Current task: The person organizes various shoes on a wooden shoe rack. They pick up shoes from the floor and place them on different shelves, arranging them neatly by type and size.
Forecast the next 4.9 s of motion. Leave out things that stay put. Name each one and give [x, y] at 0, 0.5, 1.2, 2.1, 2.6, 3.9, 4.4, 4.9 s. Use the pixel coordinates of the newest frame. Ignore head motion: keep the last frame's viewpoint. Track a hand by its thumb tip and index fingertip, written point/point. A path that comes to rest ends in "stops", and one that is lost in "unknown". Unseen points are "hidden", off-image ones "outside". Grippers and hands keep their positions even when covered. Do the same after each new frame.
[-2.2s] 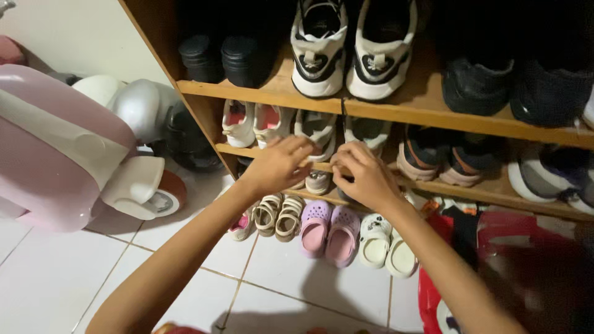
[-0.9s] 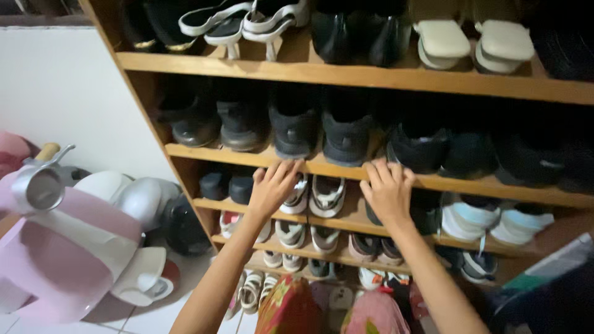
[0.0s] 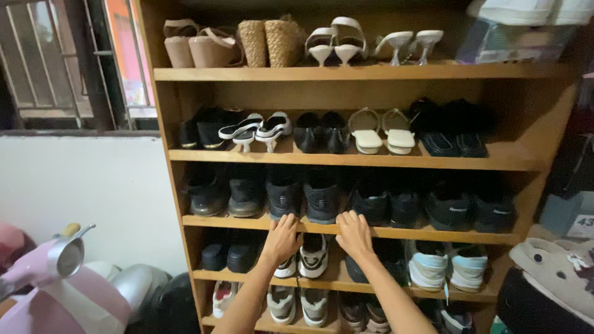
pair of black furry slippers: [447, 130] [447, 130] [447, 130] [460, 106] [454, 101] [455, 91] [444, 95] [369, 74]
left hand: [302, 236]/[298, 223] [307, 229]/[301, 213] [328, 132]/[322, 105] [341, 122]/[326, 107] [343, 124]/[327, 109] [336, 129]/[321, 115] [333, 131]/[318, 114] [332, 132]/[315, 114]
right hand: [339, 237]/[339, 223] [327, 224]/[339, 209] [443, 120]/[474, 99] [440, 133]/[469, 112] [446, 125]/[482, 125] [447, 118]/[451, 87] [449, 129]/[450, 96] [377, 128]/[384, 113]

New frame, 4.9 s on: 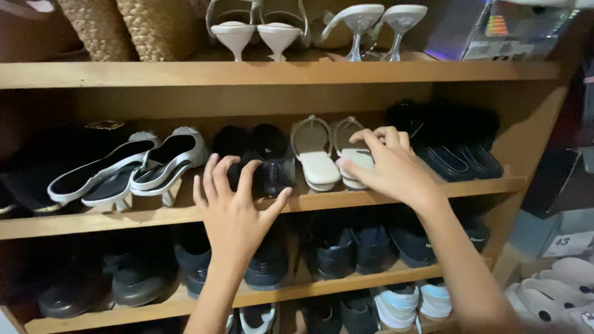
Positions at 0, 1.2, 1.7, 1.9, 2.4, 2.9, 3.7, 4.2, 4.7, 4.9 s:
pair of glossy black flats: [254, 160] [254, 160] [254, 160] [254, 160] [254, 160] [183, 148] [232, 139] [437, 157] [498, 171] [466, 168]
cream thong sandal (left): [316, 155] [305, 148] [291, 152] [285, 158] [271, 151] [271, 151] [292, 149] [305, 148] [310, 143] [287, 145]
cream thong sandal (right): [353, 151] [353, 148] [333, 154] [327, 157] [317, 145] [317, 145] [317, 145] [317, 145] [353, 134] [328, 134]
left hand: [285, 190]/[255, 164] [334, 179]/[320, 158] [322, 183]/[314, 170] [298, 188]/[295, 171] [171, 187]/[144, 159] [146, 186]/[158, 161] [144, 186]/[147, 168] [319, 158]/[313, 147] [388, 172]/[375, 152] [370, 168]/[356, 154]
right hand: [349, 170]/[353, 145] [348, 172]/[366, 149] [335, 182]/[337, 156] [328, 190]/[328, 155] [192, 178]/[193, 144] [164, 186]/[172, 158] [242, 156]/[269, 150] [466, 198]/[495, 199] [529, 213]/[565, 220] [496, 210]/[525, 212]

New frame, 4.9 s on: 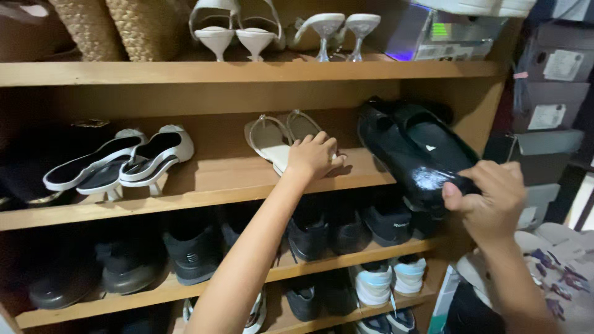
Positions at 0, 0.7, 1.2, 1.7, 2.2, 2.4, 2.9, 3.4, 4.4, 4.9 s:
pair of glossy black flats: [418, 153] [328, 146] [330, 141] [353, 139] [357, 138] [350, 142] [312, 156] stops
cream thong sandal (left): [270, 142] [212, 155] [211, 153] [170, 171] stops
cream thong sandal (right): [306, 132] [254, 145] [252, 138] [257, 147] [257, 147] [257, 147] [257, 147] [224, 157] [202, 165] [199, 161]
pair of black shoes with gold trim: [37, 167] [37, 167] [37, 167] [37, 167] [37, 167] [37, 167] [37, 167] [37, 167] [37, 167] outside
left hand: [345, 161]/[332, 149] [274, 178]/[270, 169] [289, 171]/[279, 150] [359, 170]/[338, 138] [369, 170]/[354, 138] [359, 175]/[346, 142] [264, 192]/[250, 167] [120, 212]/[113, 192] [68, 214]/[47, 190] outside
right hand: [440, 184]/[463, 185] [333, 151]/[348, 152] [338, 156]/[351, 147] [375, 168]/[391, 144] [377, 165]/[394, 141] [373, 169]/[384, 136] [266, 193]/[271, 166] [210, 178]/[226, 159] [167, 221]/[165, 179] [188, 165]/[216, 146]

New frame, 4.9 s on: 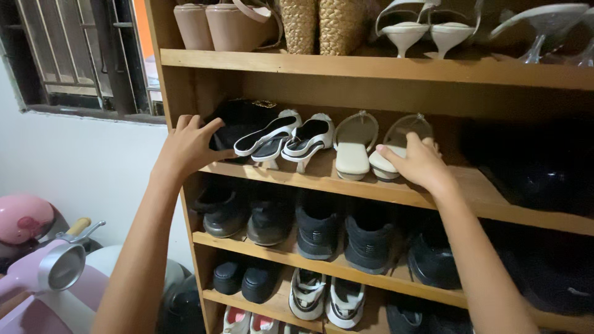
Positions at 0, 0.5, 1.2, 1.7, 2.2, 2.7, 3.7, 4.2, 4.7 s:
cream thong sandal (left): [354, 146] [354, 146] [350, 148] [333, 145] [336, 163] stops
cream thong sandal (right): [399, 147] [397, 147] [389, 146] [371, 143] [376, 159] stops
pair of black shoes with gold trim: [232, 125] [237, 126] [223, 114] [232, 115] [309, 121] [510, 182] [436, 160] [443, 174] [450, 173]
left hand: [233, 154]/[220, 119] [234, 148]/[225, 122] [208, 132]/[197, 104] [213, 132]/[197, 100] [295, 141]/[283, 110] [499, 188]/[494, 154] [476, 189]/[474, 163] [439, 202]/[433, 163] [444, 202]/[439, 170]
right hand: [379, 149]/[404, 137] [381, 155]/[412, 150] [376, 153]/[395, 151] [353, 150]/[369, 144] [373, 140]/[390, 132] [543, 211]/[539, 197] [471, 159]/[478, 172] [452, 205]/[470, 176] [457, 213]/[473, 179]

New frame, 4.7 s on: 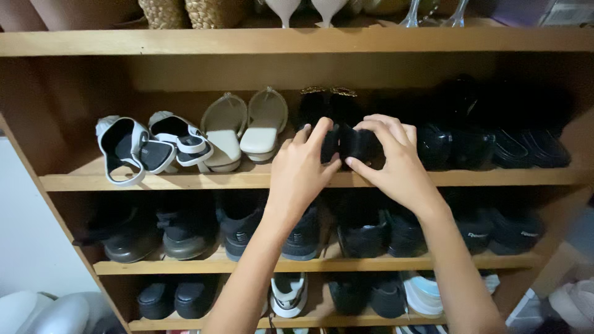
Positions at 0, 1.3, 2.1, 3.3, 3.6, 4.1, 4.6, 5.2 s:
cream thong sandal (left): [223, 134] [223, 134] [223, 134] [223, 134] [223, 134] [223, 134] [223, 134] [215, 118]
cream thong sandal (right): [264, 125] [264, 125] [264, 125] [232, 120] [236, 114] [239, 110] [254, 116] [255, 117]
white slingback heel (left): [127, 148] [103, 134] [101, 124] [76, 125] [78, 121] [76, 118] [78, 126] [78, 126]
white slingback heel (right): [181, 138] [157, 130] [150, 113] [147, 118] stops
left hand: [338, 156]/[327, 124] [167, 152]/[151, 129] [106, 157]/[106, 131] [85, 142]/[58, 135] [90, 143]/[61, 135] [91, 143]/[65, 114] [228, 165]/[219, 140] [236, 144]/[224, 121]
right hand: [351, 165]/[360, 128] [185, 157]/[176, 129] [155, 150]/[149, 127] [228, 149]/[237, 137] [254, 145]/[251, 135] [238, 147]/[240, 115] [244, 153]/[239, 125] [245, 158]/[243, 132]

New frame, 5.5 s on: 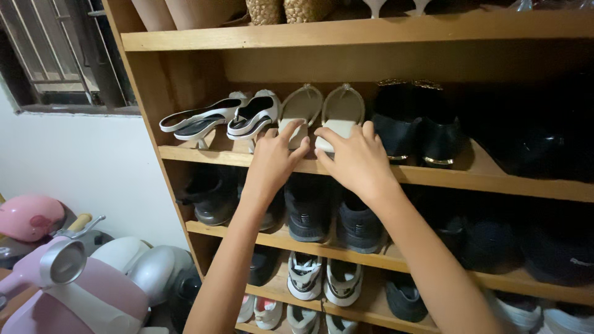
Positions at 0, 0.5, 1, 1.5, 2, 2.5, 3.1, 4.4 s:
left hand: [308, 141]/[301, 118] [310, 141]/[287, 115] [263, 131]/[254, 115] [262, 135]/[257, 120] [271, 135]/[259, 115] [337, 158]/[336, 132] [382, 41]/outside outside
right hand: [319, 153]/[320, 132] [322, 153]/[322, 131] [328, 162]/[336, 139] [329, 161]/[333, 143] [325, 161]/[327, 142] [369, 151]/[374, 138] [546, 40]/outside outside

